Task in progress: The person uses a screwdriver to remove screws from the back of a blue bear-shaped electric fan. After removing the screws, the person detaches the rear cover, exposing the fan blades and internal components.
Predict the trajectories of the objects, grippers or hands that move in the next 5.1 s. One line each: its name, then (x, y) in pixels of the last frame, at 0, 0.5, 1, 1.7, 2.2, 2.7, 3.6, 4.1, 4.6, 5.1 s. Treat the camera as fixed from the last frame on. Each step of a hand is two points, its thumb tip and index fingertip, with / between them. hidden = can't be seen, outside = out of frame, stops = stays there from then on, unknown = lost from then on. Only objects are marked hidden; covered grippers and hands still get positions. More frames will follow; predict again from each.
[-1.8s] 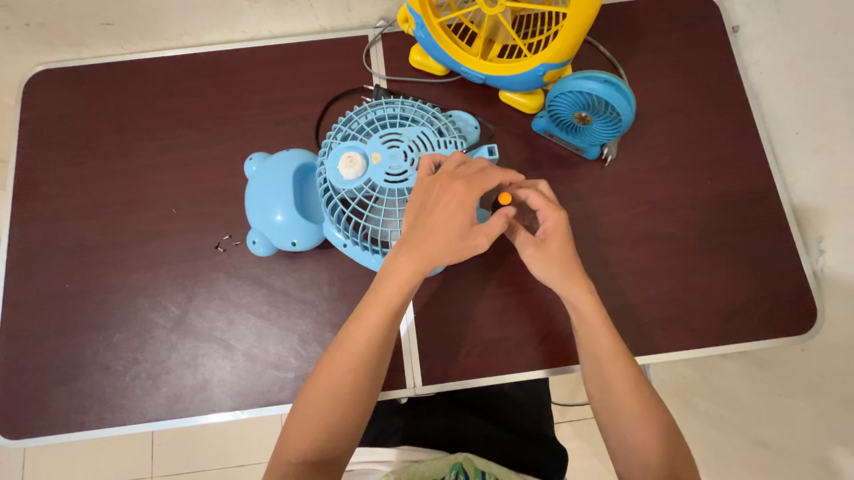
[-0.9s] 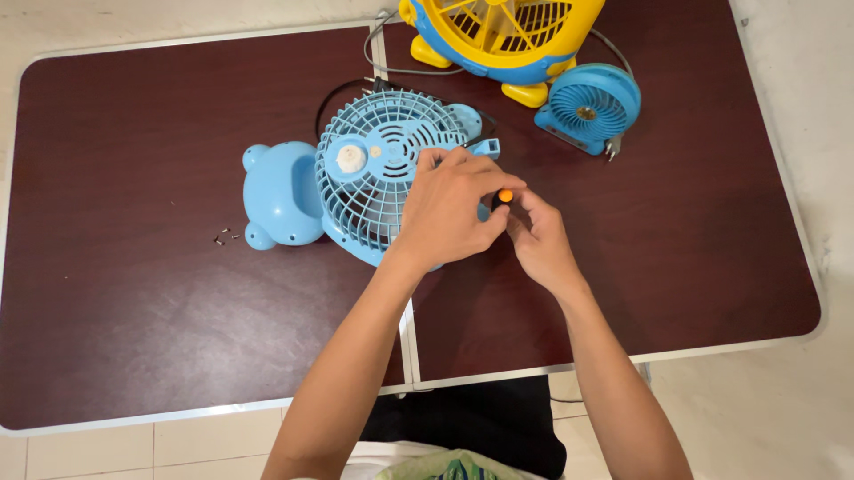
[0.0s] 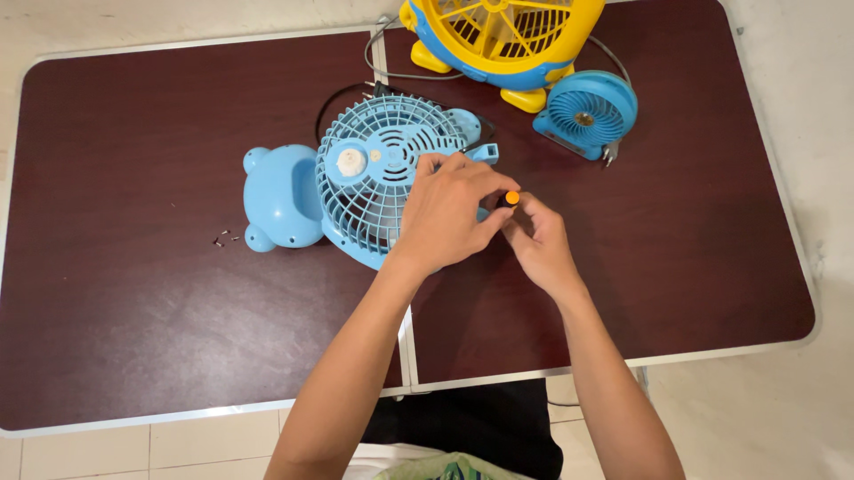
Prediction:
left hand: (507, 214)/(511, 193) (507, 214)/(511, 177) (523, 227)/(495, 201) (504, 207)/(511, 187) (506, 204)/(512, 180) (505, 213)/(506, 193) (521, 220)/(504, 198) (507, 218)/(521, 191) (518, 217)/(513, 178) (506, 214)/(509, 191)

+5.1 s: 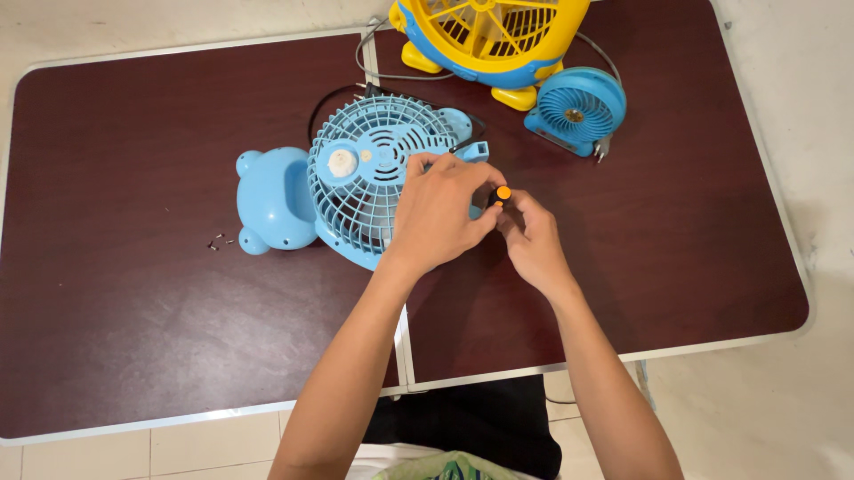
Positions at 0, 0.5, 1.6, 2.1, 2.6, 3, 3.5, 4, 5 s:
orange and black screwdriver: (500, 197) (498, 192) (496, 190) (497, 195) (500, 198) (497, 200) (495, 202) (495, 198) (483, 182)
left hand: (496, 212)/(499, 189) (494, 206)/(497, 185) (490, 207)/(510, 170) (494, 210)/(502, 185) (497, 215)/(506, 189) (515, 221)/(490, 187) (506, 216)/(491, 194) (502, 211)/(510, 176) (490, 192)/(480, 168)

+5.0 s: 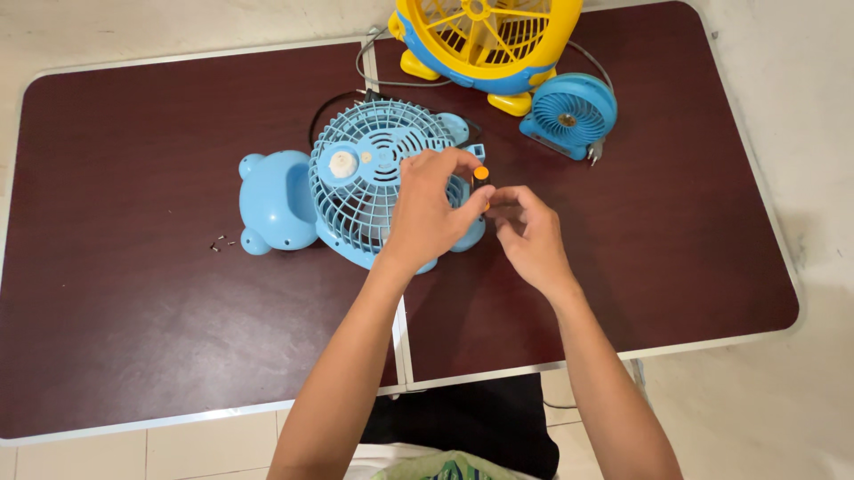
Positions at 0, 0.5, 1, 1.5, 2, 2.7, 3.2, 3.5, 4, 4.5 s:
orange and black screwdriver: (480, 184) (403, 150) (362, 218) (369, 223) (334, 205) (351, 186) (366, 201) (364, 198) (334, 200) (318, 193)
left hand: (488, 194)/(477, 170) (398, 154)/(412, 141) (419, 235)/(332, 179) (416, 241)/(341, 180) (377, 235)/(335, 159) (391, 220)/(353, 154) (419, 248)/(356, 163) (409, 245)/(360, 160) (374, 261)/(355, 166) (346, 262)/(338, 157)
right hand: (500, 220)/(492, 201) (476, 196)/(466, 165) (415, 176)/(407, 113) (415, 180)/(411, 123) (441, 200)/(432, 140) (489, 221)/(441, 177) (451, 169)/(438, 113) (444, 179)/(423, 135) (438, 209)/(439, 152) (455, 231)/(444, 172)

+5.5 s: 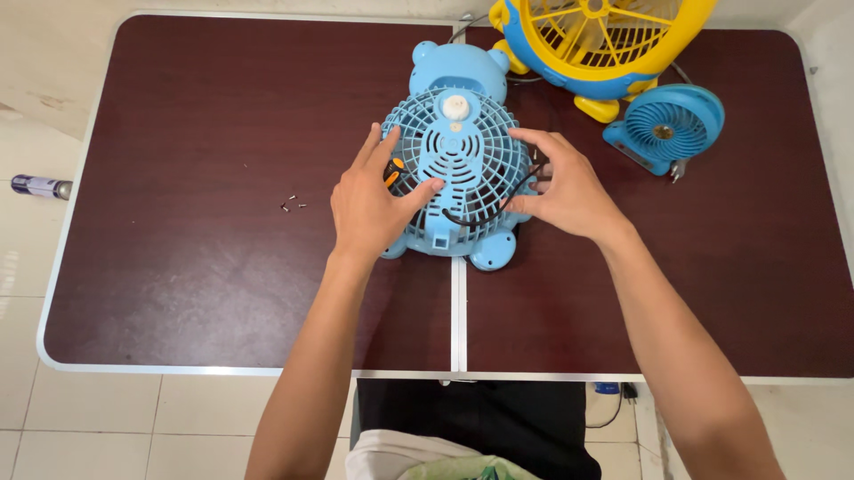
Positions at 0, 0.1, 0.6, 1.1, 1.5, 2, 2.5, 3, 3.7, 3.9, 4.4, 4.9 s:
orange and black screwdriver: (394, 172) (391, 172) (442, 166) (520, 202) (508, 217) (508, 224) (502, 235) (503, 235) (505, 236) (506, 246) (503, 237) (508, 235)
left hand: (443, 187)/(396, 130) (442, 187)/(395, 131) (444, 179)/(453, 150) (525, 224)/(531, 189) (506, 236)/(520, 201) (505, 241)/(517, 215) (496, 250)/(518, 233) (498, 248)/(524, 237) (507, 256)/(518, 237) (496, 261)/(526, 250) (512, 258)/(502, 236) (507, 251)/(529, 225)
right hand: (505, 213)/(508, 133) (505, 214)/(506, 135) (535, 228)/(537, 167) (508, 242)/(504, 226) (500, 248)/(506, 241) (501, 250)/(502, 222) (493, 254)/(499, 226) (492, 251)/(500, 235) (498, 253)/(503, 237) (491, 258)/(514, 246) (493, 257)/(504, 238) (500, 251)/(503, 228)

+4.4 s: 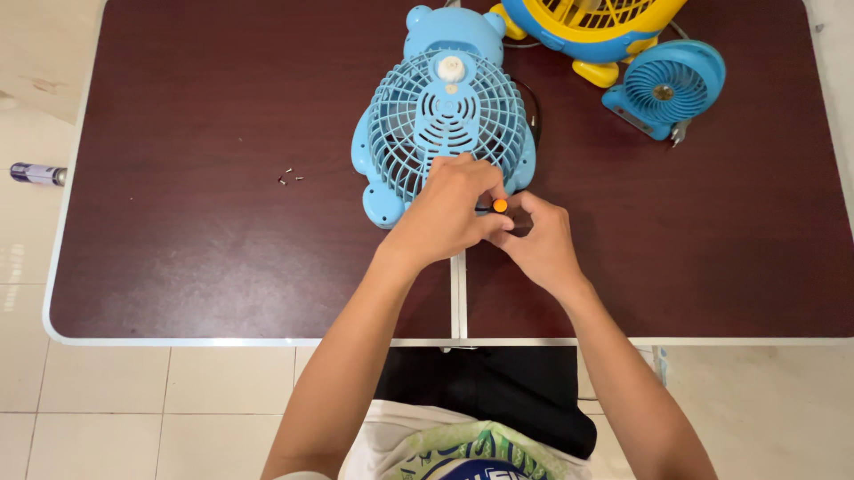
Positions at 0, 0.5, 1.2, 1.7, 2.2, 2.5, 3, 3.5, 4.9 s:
left hand: (506, 229)/(496, 206) (501, 222)/(523, 193) (513, 232)/(485, 208) (505, 221)/(510, 204) (515, 227)/(518, 179) (505, 215)/(520, 196) (525, 224)/(490, 204) (501, 222)/(514, 203) (521, 229)/(504, 201)
right hand: (488, 229)/(499, 210) (495, 223)/(498, 200) (501, 228)/(499, 213) (491, 230)/(499, 211) (504, 222)/(495, 211) (502, 223)/(490, 210) (490, 225)/(499, 211) (497, 222)/(491, 211) (501, 231)/(497, 210)

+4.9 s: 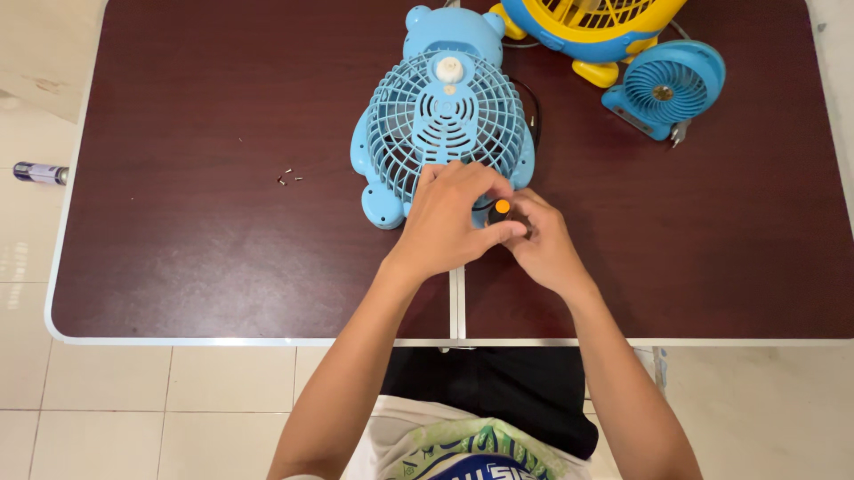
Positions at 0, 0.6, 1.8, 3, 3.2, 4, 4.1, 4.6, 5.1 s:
left hand: (520, 230)/(503, 202) (515, 230)/(486, 207) (505, 216)/(524, 181) (500, 216)/(512, 192) (498, 213)/(510, 189) (505, 228)/(498, 208) (509, 226)/(492, 204) (508, 233)/(516, 210) (506, 232)/(518, 200)
right hand: (500, 231)/(496, 210) (490, 234)/(499, 216) (492, 227)/(499, 211) (522, 230)/(503, 208) (520, 229)/(504, 212) (493, 228)/(499, 212) (494, 230)/(497, 212) (491, 228)/(508, 214) (499, 228)/(500, 211)

